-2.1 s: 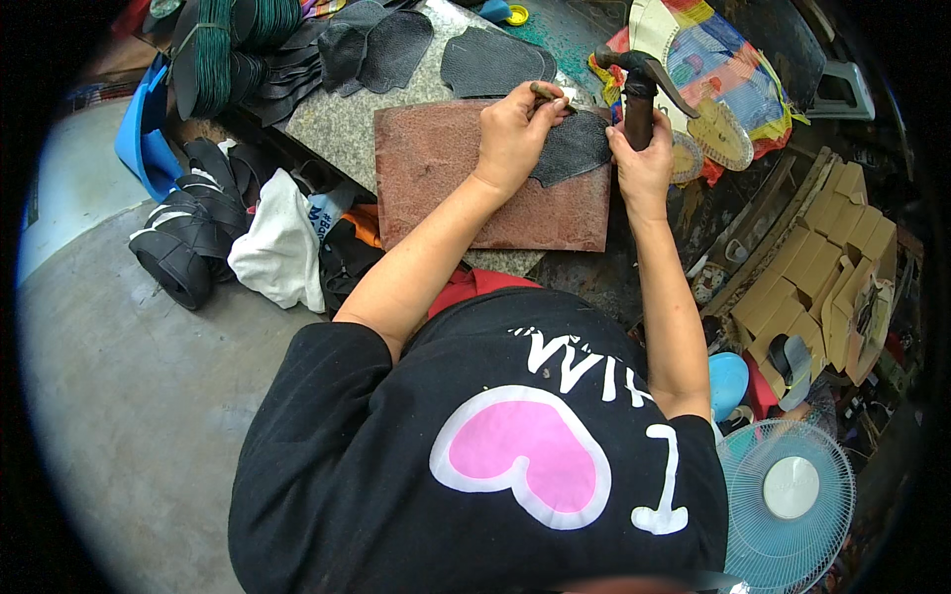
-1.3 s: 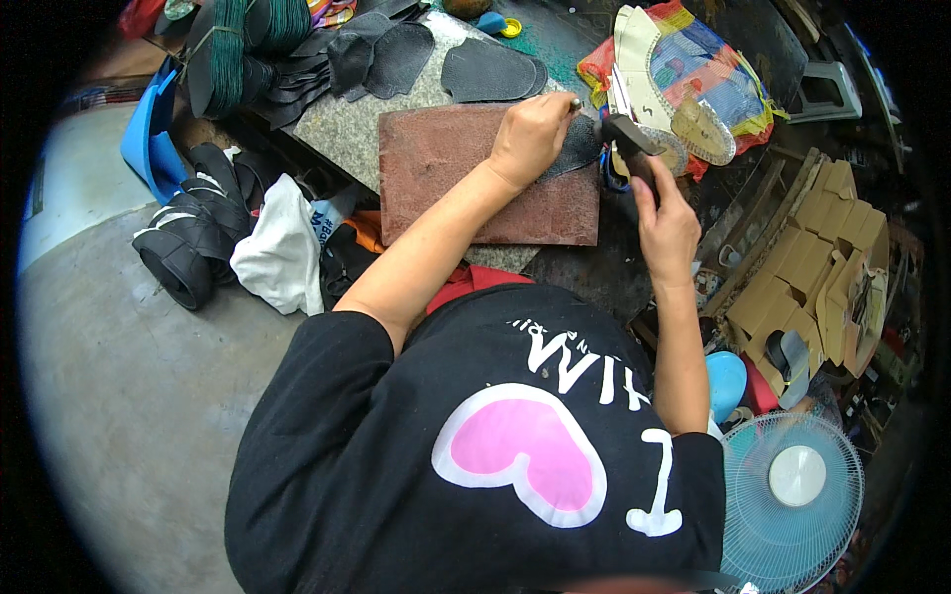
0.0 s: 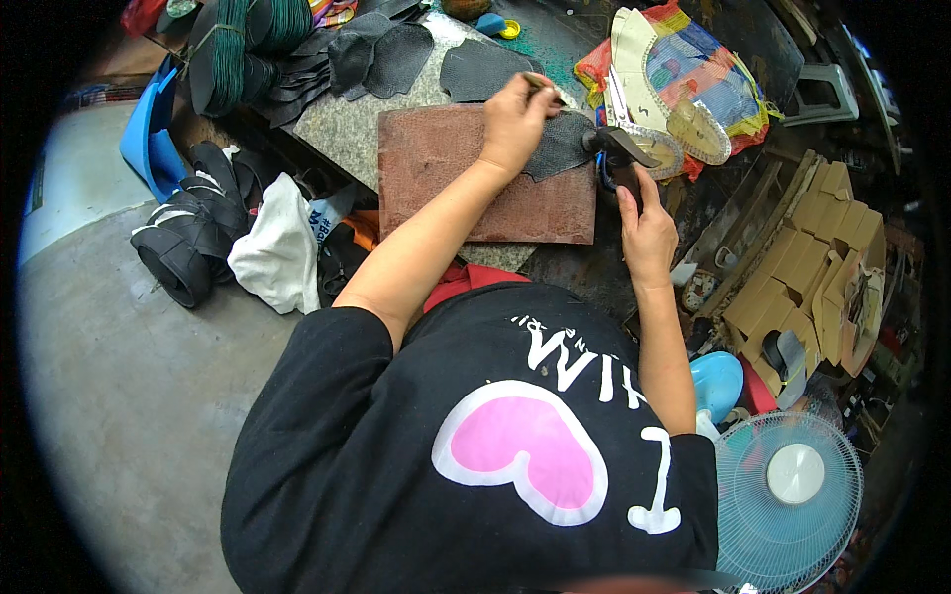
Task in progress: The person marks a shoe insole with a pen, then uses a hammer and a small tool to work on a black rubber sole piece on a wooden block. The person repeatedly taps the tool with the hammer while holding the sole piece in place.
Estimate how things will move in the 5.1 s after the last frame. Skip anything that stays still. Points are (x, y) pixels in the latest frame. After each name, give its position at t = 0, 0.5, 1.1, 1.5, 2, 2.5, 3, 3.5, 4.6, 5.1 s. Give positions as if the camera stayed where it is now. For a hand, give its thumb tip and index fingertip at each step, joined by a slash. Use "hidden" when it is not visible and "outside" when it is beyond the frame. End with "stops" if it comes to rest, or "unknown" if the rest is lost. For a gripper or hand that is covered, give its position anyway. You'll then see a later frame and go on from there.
claw hammer with wooden handle: (621, 163) (622, 98) (627, 96) (618, 85) (613, 84) (618, 93) (617, 90) (700, 118) (632, 159) (637, 221)
small slim metal hand tool: (539, 85) (539, 91) (544, 95) (534, 109) (529, 96) (533, 101) (536, 100) (573, 107) (522, 94) (569, 104)
left hand: (550, 90)/(550, 87) (550, 98)/(548, 93) (554, 109)/(548, 102) (545, 124)/(536, 118) (541, 108)/(539, 102) (549, 107)/(546, 99) (550, 107)/(549, 100) (570, 116)/(571, 103) (534, 96)/(535, 93) (563, 133)/(566, 108)
right hand: (621, 188)/(634, 169) (595, 130)/(611, 116) (597, 125)/(615, 109) (591, 115)/(611, 94) (591, 114)/(611, 92) (596, 121)/(619, 100) (595, 119)/(616, 99) (675, 152)/(694, 119) (621, 184)/(633, 168) (635, 224)/(643, 205)

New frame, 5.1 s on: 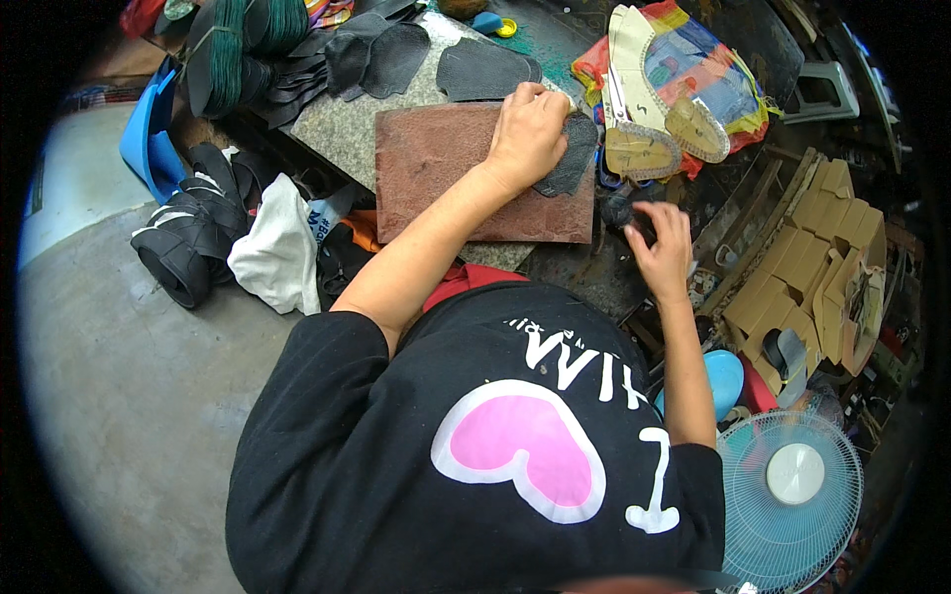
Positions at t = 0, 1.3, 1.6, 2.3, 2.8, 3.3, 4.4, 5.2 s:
claw hammer with wooden handle: (636, 220) (615, 212) stops
small slim metal hand tool: (566, 102) (526, 107) (527, 107) (528, 102) (534, 95) (522, 80) (528, 88) (533, 100)
left hand: (561, 131)/(564, 106) (559, 132)/(538, 117) (561, 137)/(540, 120) (563, 130)/(536, 115) (555, 114)/(538, 108) (543, 96)/(527, 92) (541, 96)/(539, 91) (565, 132)/(544, 112)
right hand: (633, 223)/(641, 203) (593, 129)/(583, 133) (586, 128)/(579, 131) (590, 122)/(584, 124) (587, 125)/(587, 123) (583, 125)/(592, 122) (578, 119)/(587, 115) (592, 124)/(588, 125)

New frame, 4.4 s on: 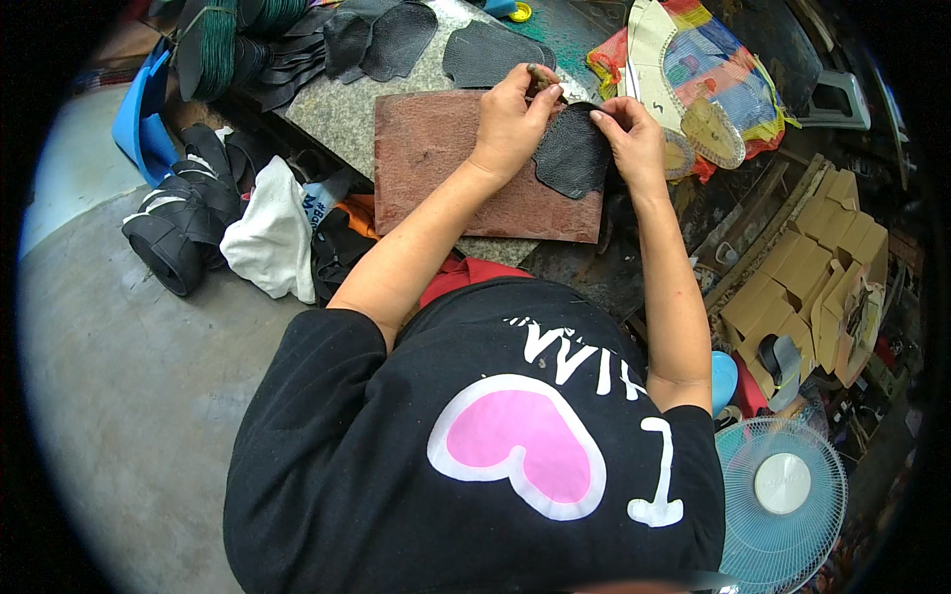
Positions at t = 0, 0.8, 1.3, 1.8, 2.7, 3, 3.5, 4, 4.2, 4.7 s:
claw hammer with wooden handle: (626, 217) (626, 217) (626, 217) (626, 217) (646, 233) (655, 238) (685, 160) (634, 160) (633, 160) (642, 160)
small slim metal hand tool: (541, 77) (545, 91) (551, 82) (570, 88) (547, 79) (549, 78) (591, 89) (559, 80) (559, 79) (589, 86)
left hand: (554, 87)/(552, 81) (578, 127)/(557, 104) (569, 118)/(558, 96) (562, 108)/(559, 87) (561, 89)/(565, 84) (563, 92)/(567, 82) (582, 98)/(585, 90) (568, 87)/(571, 84) (571, 90)/(572, 86) (586, 98)/(586, 91)
right hand: (590, 112)/(600, 108) (606, 120)/(601, 120) (596, 117)/(595, 125) (590, 120)/(604, 124) (646, 255)/(664, 234) (656, 254)/(671, 234) (668, 177)/(695, 142) (629, 179)/(643, 150) (631, 177)/(645, 150) (641, 176)/(660, 147)

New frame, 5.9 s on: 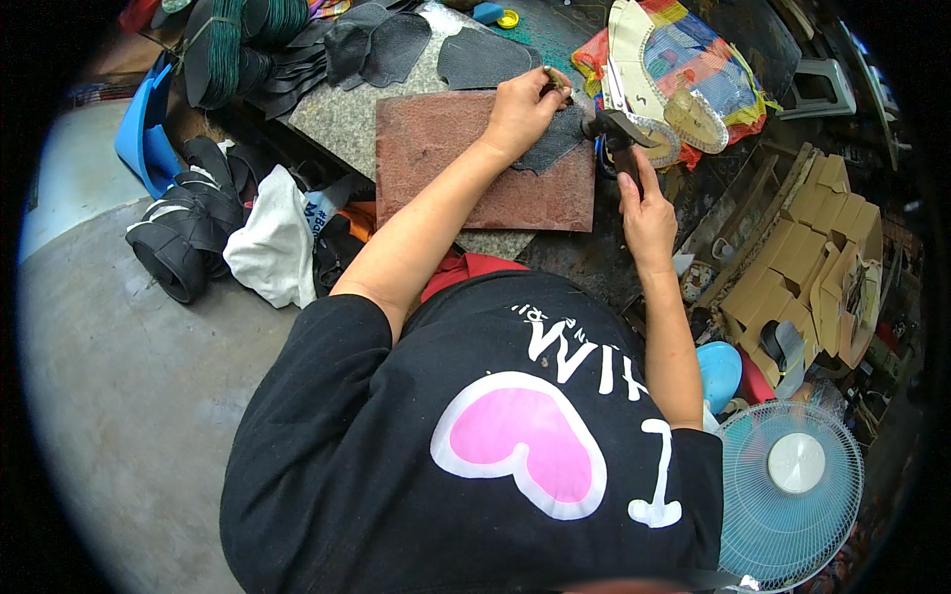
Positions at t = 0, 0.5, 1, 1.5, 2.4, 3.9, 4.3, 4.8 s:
claw hammer with wooden handle: (623, 153) (642, 148) (633, 158) (636, 192) (620, 209) (631, 207) (568, 212) (568, 212)
black textured sole piece: (554, 141) (568, 138) (560, 137) (557, 143) (579, 154) (566, 144) (568, 146) (573, 146)
small slim metal hand tool: (553, 79) (580, 88) (552, 80) (572, 74) (535, 84) (535, 74) (555, 82) (524, 76)
left hand: (563, 89)/(563, 84) (575, 101)/(578, 90) (553, 88)/(549, 73) (560, 108)/(564, 89) (566, 114)/(547, 97) (540, 93)/(533, 83) (549, 109)/(546, 87) (558, 106)/(541, 84)
right hand: (622, 173)/(635, 147) (635, 171)/(653, 142) (627, 182)/(636, 166) (630, 200)/(644, 177) (599, 113)/(592, 115) (629, 225)/(641, 203) (592, 158)/(603, 143) (586, 110)/(579, 114)

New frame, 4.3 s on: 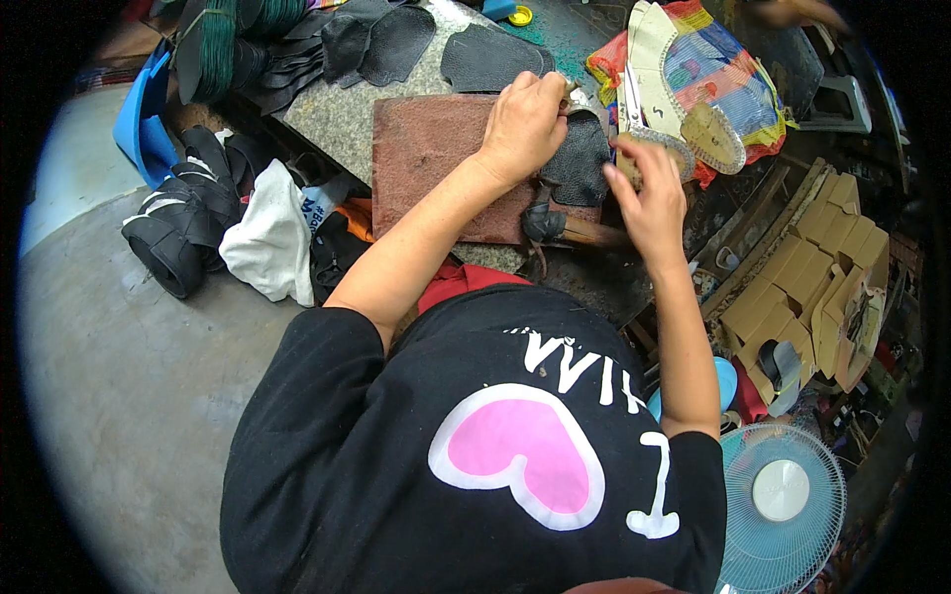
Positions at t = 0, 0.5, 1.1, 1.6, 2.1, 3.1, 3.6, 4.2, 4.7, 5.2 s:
claw hammer with wooden handle: (576, 230) (576, 230) (576, 230) (576, 230) (576, 230) (623, 177) (641, 157) (648, 155) (629, 170) (649, 160)
small slim metal hand tool: (568, 88) (535, 80) (540, 80) (570, 85) (560, 78) (551, 82) (573, 92) (568, 83) (559, 77) (576, 84)
left hand: (559, 116)/(558, 94) (569, 114)/(552, 90) (570, 113)/(551, 95) (563, 107)/(559, 88) (566, 103)/(550, 82) (564, 97)/(561, 86) (574, 102)/(573, 92) (575, 99)/(570, 90) (573, 92)/(569, 85) (580, 98)/(575, 89)
right hand: (602, 172)/(614, 157) (600, 120)/(591, 123) (600, 121)/(594, 122) (592, 122)/(600, 115) (576, 218)/(592, 183) (623, 193)/(637, 178) (635, 172)/(651, 156) (646, 174)/(659, 158) (626, 185)/(643, 172) (647, 179)/(666, 160)

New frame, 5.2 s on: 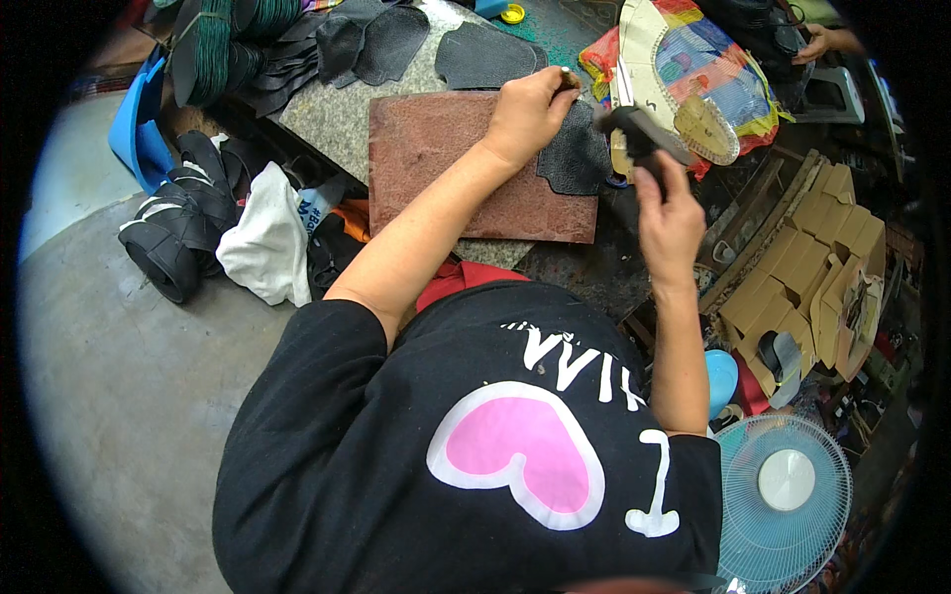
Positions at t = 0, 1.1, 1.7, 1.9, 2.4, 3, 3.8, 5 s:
claw hammer with wooden handle: (643, 151) (562, 214) (562, 214) (562, 214) (562, 214) (589, 222) (629, 175) (553, 222)
small slim metal hand tool: (569, 79) (534, 75) (549, 78) (557, 82) (533, 61) (538, 77) (573, 92) (560, 78)
left hand: (573, 93)/(568, 84) (547, 84)/(546, 81) (565, 113)/(552, 90) (553, 107)/(546, 85) (552, 77)/(536, 74) (553, 88)/(552, 83) (571, 104)/(571, 91) (557, 102)/(552, 84)
right hand: (642, 170)/(660, 151) (584, 128)/(594, 115) (599, 121)/(599, 117) (596, 125)/(601, 122) (595, 132)/(613, 121) (597, 235)/(603, 205) (628, 192)/(637, 167) (598, 138)/(604, 133)

